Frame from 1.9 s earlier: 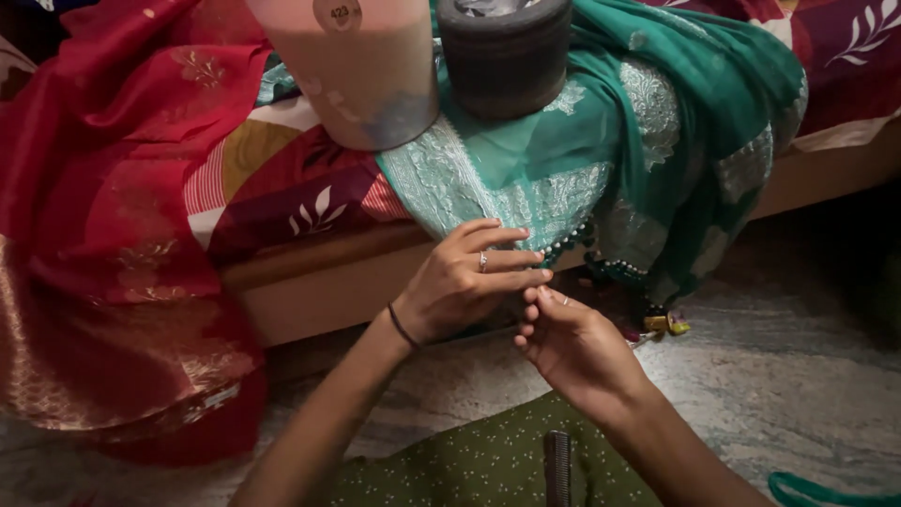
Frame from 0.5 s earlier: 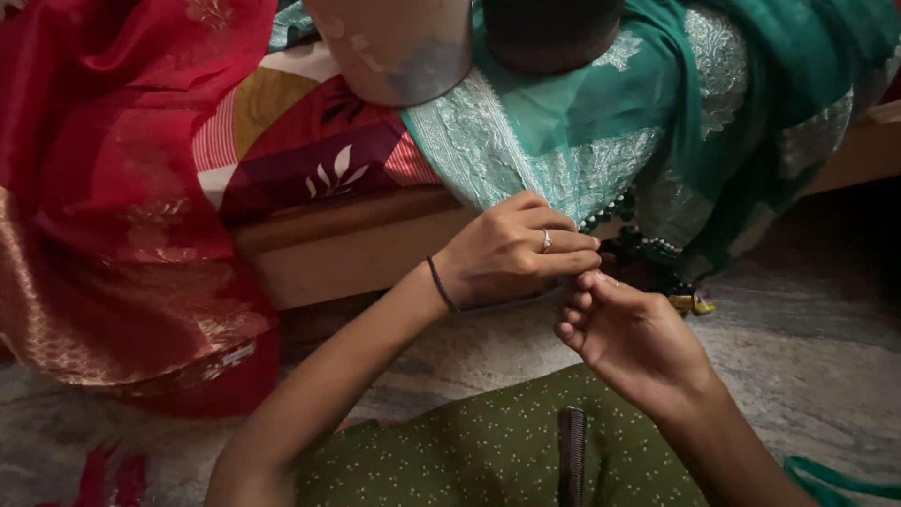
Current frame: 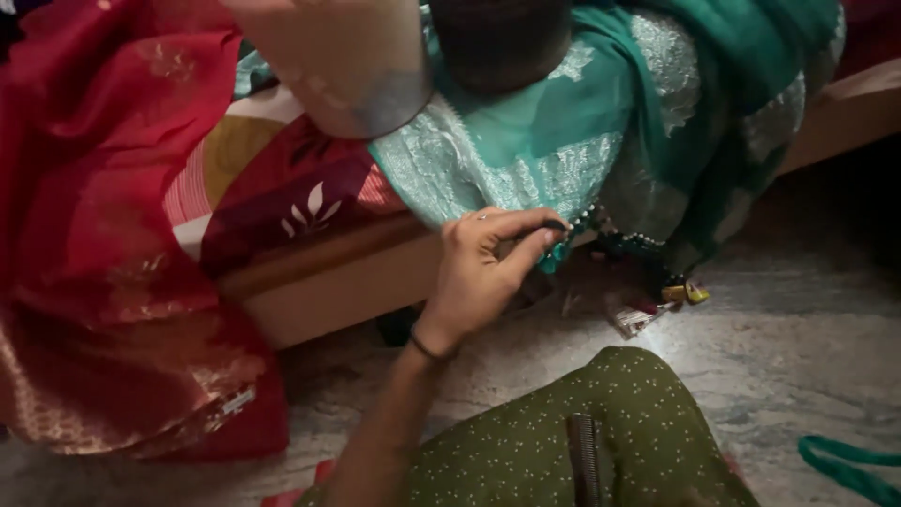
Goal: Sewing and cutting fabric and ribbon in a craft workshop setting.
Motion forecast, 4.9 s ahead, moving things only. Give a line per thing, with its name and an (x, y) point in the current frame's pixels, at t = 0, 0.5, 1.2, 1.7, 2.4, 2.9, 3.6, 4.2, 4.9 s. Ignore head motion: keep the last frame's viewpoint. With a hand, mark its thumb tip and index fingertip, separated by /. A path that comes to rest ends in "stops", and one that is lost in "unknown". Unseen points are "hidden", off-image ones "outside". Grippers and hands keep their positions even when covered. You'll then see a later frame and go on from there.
teal saree with silver border and beaded tassels: (612, 127) (615, 112) (601, 128) (601, 128) (604, 130) (603, 131) (599, 128) (556, 126) (556, 126)
black-handled tailor scissors: hidden hidden (619, 266) (598, 254) (596, 253) (598, 253) (625, 254) (568, 473) (591, 499)
left hand: (547, 233)/(557, 216) (521, 204)/(531, 195) (484, 211)/(495, 209) (479, 217)/(491, 211) (484, 216)/(493, 214) (483, 217)/(490, 215) (478, 216)/(487, 213) (454, 447)/(444, 391) unknown

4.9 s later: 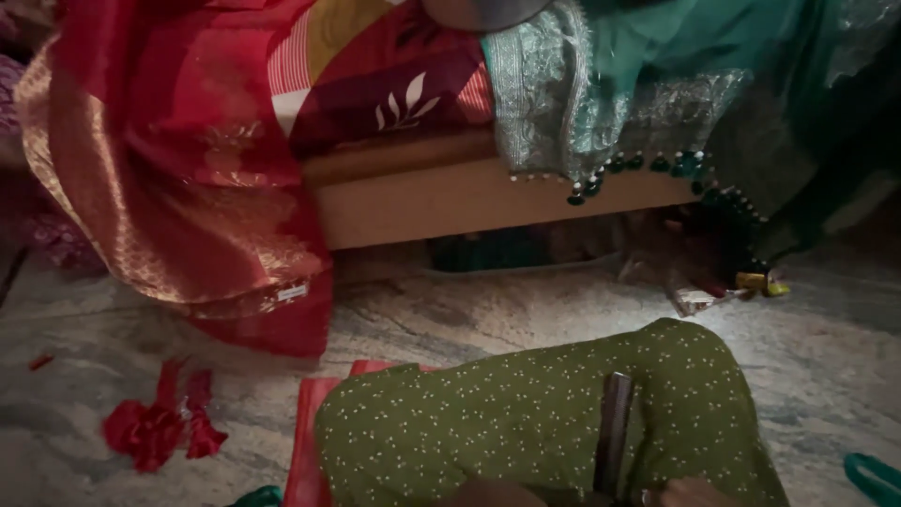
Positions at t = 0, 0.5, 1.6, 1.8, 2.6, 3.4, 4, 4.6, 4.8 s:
teal saree with silver border and beaded tassels: (704, 92) (704, 92) (780, 85) (778, 83) (782, 91) (782, 89) (801, 106) (711, 189) (711, 189)
black-handled tailor scissors: (598, 499) hidden hidden hidden hidden outside stops
right hand: (664, 504)/(668, 506) (624, 410)/(611, 386) outside outside outside outside outside outside (805, 473)/(821, 478)

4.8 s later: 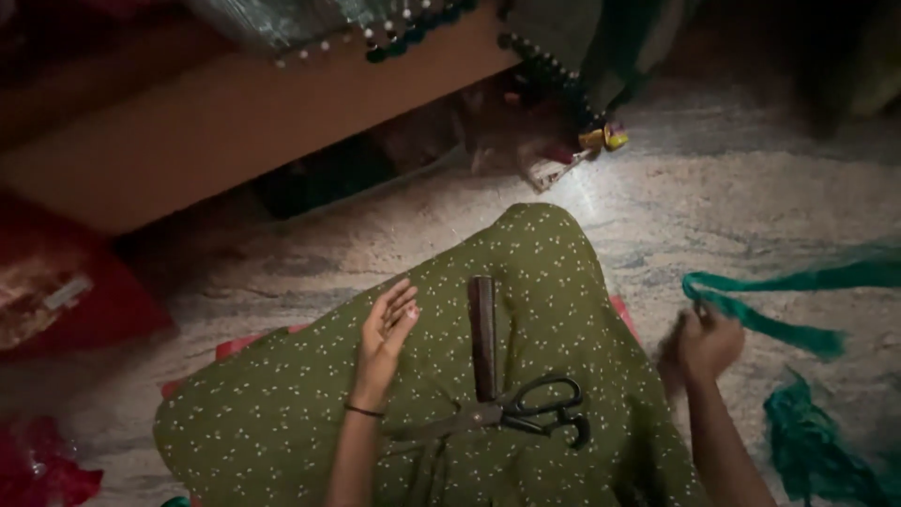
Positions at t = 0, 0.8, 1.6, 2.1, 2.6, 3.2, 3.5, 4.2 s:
teal silk thread skein: (774, 289) (738, 277) hidden (329, 465) outside outside outside hidden
left hand: (412, 311)/(405, 280) (452, 333)/(445, 304) (372, 325)/(386, 338) (308, 379)/(319, 389) (212, 440)/(232, 449) outside (161, 496)/(177, 500) (394, 413)/(380, 397)
right hand: (690, 310)/(704, 310) (648, 232)/(651, 215) (595, 239)/(601, 235) (528, 253)/(518, 234) (394, 363)/(397, 372) (480, 301)/(483, 311) (491, 284)/(487, 287) (558, 213)/(553, 218)

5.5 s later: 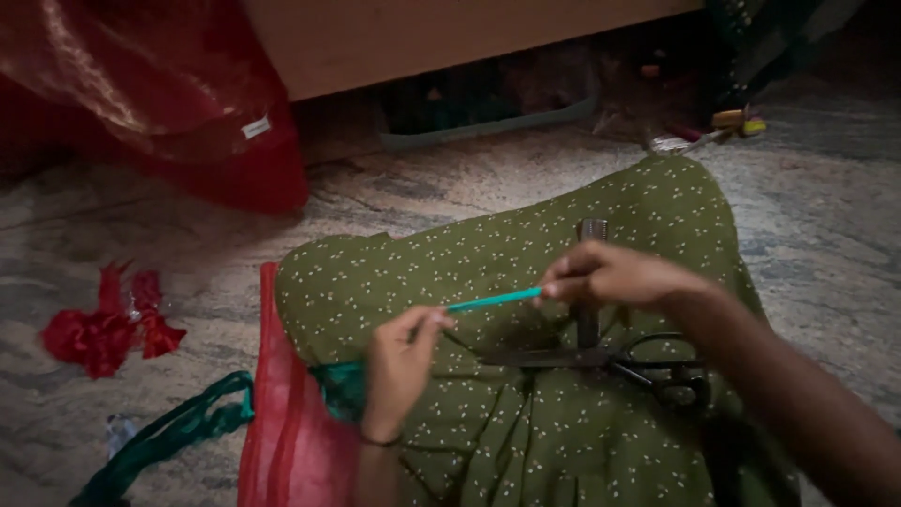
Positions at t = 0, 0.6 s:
teal silk thread skein: (486, 301) (485, 267)
left hand: (438, 314)/(447, 322) (489, 258)/(489, 268)
right hand: (551, 287)/(544, 301) (593, 286)/(572, 274)

